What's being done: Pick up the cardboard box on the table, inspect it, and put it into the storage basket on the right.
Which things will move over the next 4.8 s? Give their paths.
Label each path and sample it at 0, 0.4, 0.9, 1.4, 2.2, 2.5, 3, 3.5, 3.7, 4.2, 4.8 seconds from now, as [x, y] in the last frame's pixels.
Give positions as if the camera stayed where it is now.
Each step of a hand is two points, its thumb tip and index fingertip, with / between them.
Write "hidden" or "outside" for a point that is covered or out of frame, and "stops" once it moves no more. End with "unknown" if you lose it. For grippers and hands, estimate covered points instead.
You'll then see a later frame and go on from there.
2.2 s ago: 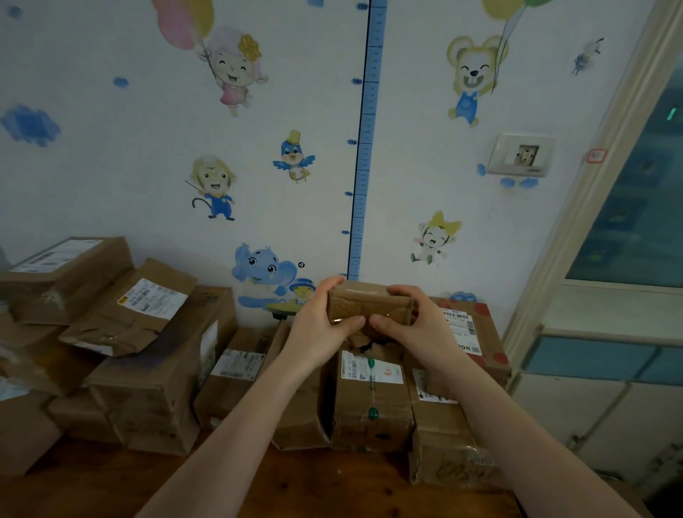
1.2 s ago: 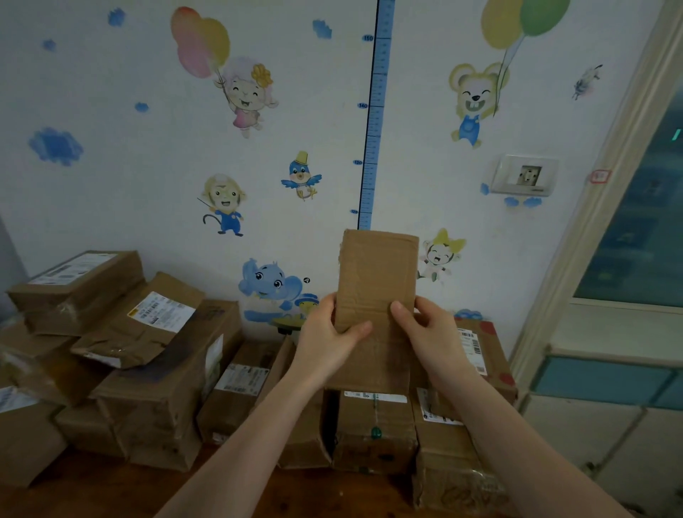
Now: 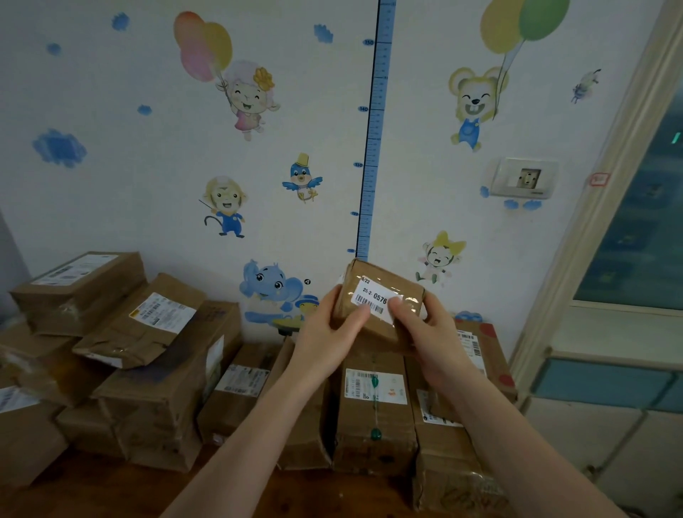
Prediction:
long narrow cardboard box with white label: [379, 307] [354, 310] [361, 304] [365, 306] [359, 339] [361, 338] [353, 351] [353, 325] [357, 318] [356, 325] [351, 309]
left hand: [373, 304]/[365, 287] [366, 329]/[344, 284] [359, 314]/[352, 295] [352, 312]/[353, 295] [352, 298]/[351, 300] [354, 298]/[351, 291] [351, 296]/[354, 294] [342, 298]/[349, 293] [351, 300]/[346, 287] [354, 312]/[340, 269] [357, 312]/[342, 304]
right hand: [389, 298]/[396, 284] [385, 305]/[386, 317] [379, 312]/[377, 308] [372, 311]/[372, 304] [375, 308]/[373, 324] [381, 300]/[383, 330] [373, 303]/[378, 331] [362, 306]/[359, 304] [371, 317]/[363, 323] [365, 311]/[367, 297] [370, 313]/[363, 311]

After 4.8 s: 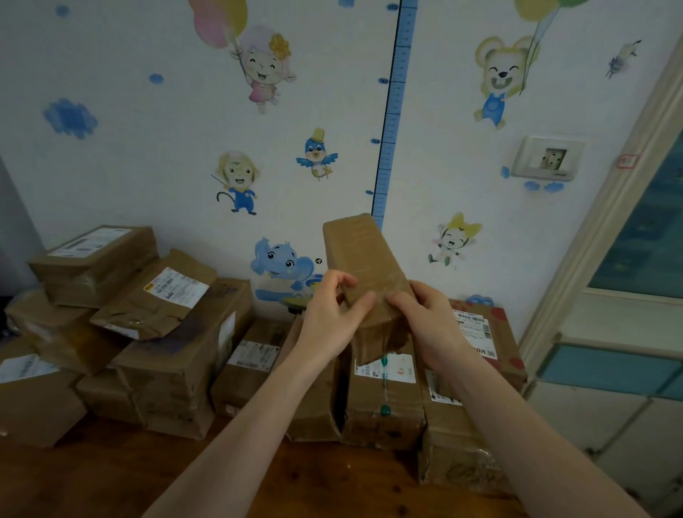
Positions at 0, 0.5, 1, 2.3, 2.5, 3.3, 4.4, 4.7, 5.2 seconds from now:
long narrow cardboard box with white label: [369, 286] [367, 290] [369, 296] [373, 308] [378, 297] [374, 296] [470, 408] [648, 506] outside
left hand: [375, 289]/[360, 282] [368, 298]/[358, 269] [373, 287]/[316, 230] [358, 277]/[337, 298] [359, 296]/[342, 297] [373, 297]/[352, 288] [456, 406]/[435, 374] [627, 501]/[579, 453] outside
right hand: [387, 291]/[381, 289] [379, 287]/[385, 284] [388, 296]/[386, 280] [398, 303]/[399, 296] [395, 309]/[406, 288] [390, 297]/[390, 305] [484, 404]/[468, 399] [658, 496]/[633, 486] outside

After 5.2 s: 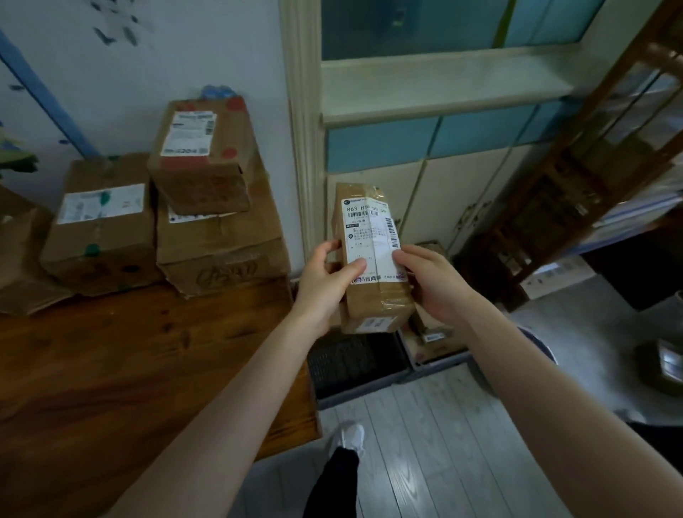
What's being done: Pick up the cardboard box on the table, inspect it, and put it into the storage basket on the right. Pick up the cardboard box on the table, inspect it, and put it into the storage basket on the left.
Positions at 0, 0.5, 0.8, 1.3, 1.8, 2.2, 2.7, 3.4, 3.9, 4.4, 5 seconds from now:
long narrow cardboard box with white label: [370, 257] [409, 250] [443, 260] [471, 291] [470, 322] [464, 329] [461, 335] [463, 331] stops
left hand: [363, 259]/[346, 238] [405, 250]/[388, 238] [437, 260]/[422, 258] [470, 297]/[459, 290] [466, 319]/[441, 327] [455, 325]/[435, 335] [447, 337]/[434, 343] [443, 332]/[428, 339] [435, 299]/[437, 300] [457, 254]/[454, 259] [364, 231]/[349, 238]
right hand: [390, 255]/[380, 253] [425, 254]/[416, 251] [456, 268]/[446, 263] [478, 300]/[472, 303] [472, 329]/[471, 329] [466, 335]/[464, 337] [468, 340]/[465, 343] [471, 339]/[468, 345] [468, 303]/[468, 306] [500, 254]/[500, 257] [429, 190]/[419, 197]

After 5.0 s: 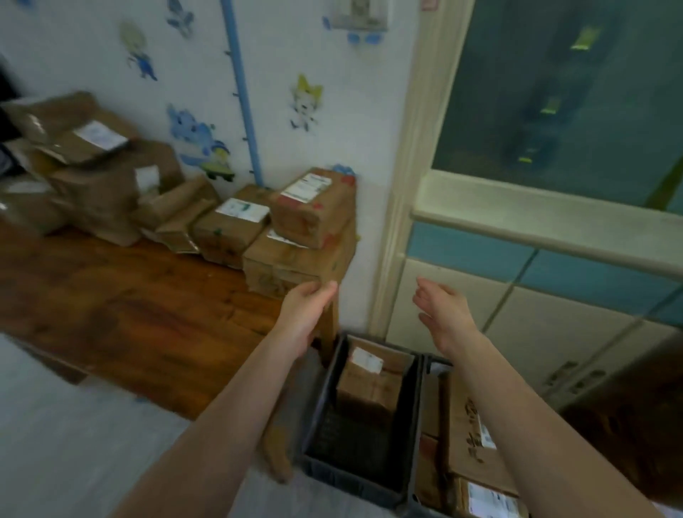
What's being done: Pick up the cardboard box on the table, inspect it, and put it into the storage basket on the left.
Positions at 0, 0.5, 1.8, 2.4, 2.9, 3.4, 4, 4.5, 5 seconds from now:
cardboard box with red dots: [314, 206] [314, 206] [311, 216] [266, 174] [235, 163] [226, 166] [228, 141] stops
left hand: [335, 280]/[332, 284] [191, 232]/[192, 236] [267, 189]/[268, 200] [210, 167]/[209, 160] [172, 131]/[179, 129] [170, 110]/[176, 110] [164, 103]/[172, 104] [161, 105]/[157, 95] [168, 117]/[157, 97]
right hand: [416, 278]/[416, 284] [282, 230]/[298, 238] [292, 204]/[306, 214] [228, 157]/[250, 166] [195, 139]/[207, 139] [195, 118]/[206, 120] [191, 94]/[215, 119] [185, 108]/[213, 105] [188, 91]/[220, 113]

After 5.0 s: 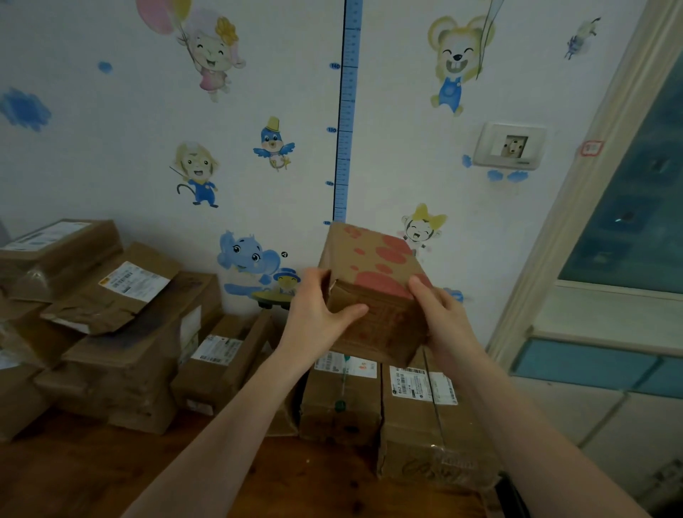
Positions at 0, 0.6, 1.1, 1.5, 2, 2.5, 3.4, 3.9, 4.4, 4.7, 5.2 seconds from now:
cardboard box with red dots: [375, 292] [374, 288] [381, 292] [376, 285] [379, 283] [379, 292] [382, 292] [380, 265] [374, 283] [376, 277] [370, 291]
left hand: [367, 301]/[338, 272] [356, 283]/[344, 271] [366, 286]/[334, 261] [351, 244]/[334, 259] [357, 284]/[339, 265] [352, 279]/[335, 258] [355, 284]/[337, 266] [362, 286]/[342, 256] [349, 275]/[336, 287] [368, 304]/[343, 273] [363, 296]/[342, 271]
right hand: [405, 271]/[405, 279] [393, 295]/[403, 286] [402, 268]/[405, 274] [418, 263]/[405, 269] [401, 273]/[404, 267] [407, 275]/[409, 270] [395, 291]/[409, 278] [400, 283]/[408, 279] [413, 298]/[415, 292] [413, 277]/[389, 297] [380, 305]/[381, 306]

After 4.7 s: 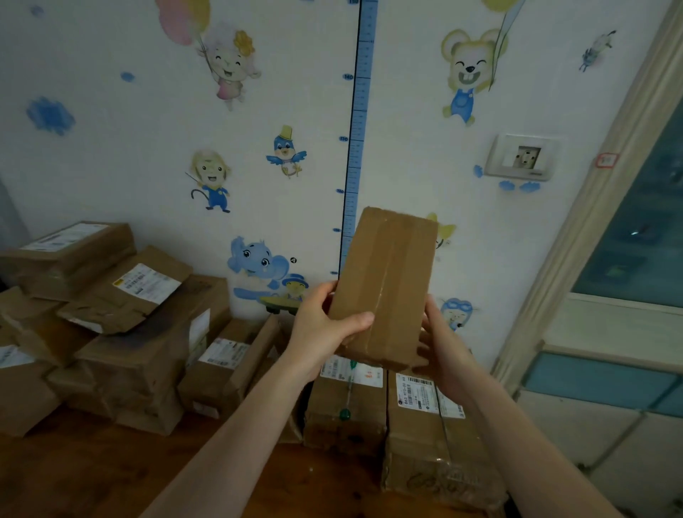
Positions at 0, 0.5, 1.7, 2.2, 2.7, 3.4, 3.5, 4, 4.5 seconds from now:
cardboard box with red dots: [384, 286] [377, 300] [384, 314] [379, 294] [381, 295] [378, 288] [379, 277] [379, 291] [372, 275]
left hand: [375, 313]/[351, 281] [371, 304]/[351, 278] [375, 303]/[358, 274] [366, 291]/[355, 271] [362, 294]/[359, 283] [372, 289]/[350, 274] [367, 294]/[346, 276] [365, 300]/[361, 283] [345, 292]/[339, 278]
right hand: [421, 287]/[397, 306] [388, 315]/[389, 315] [395, 296]/[412, 281] [397, 293]/[400, 285] [397, 294]/[407, 288] [401, 303]/[403, 297] [396, 306]/[401, 296] [408, 291]/[400, 299] [410, 282]/[407, 291]

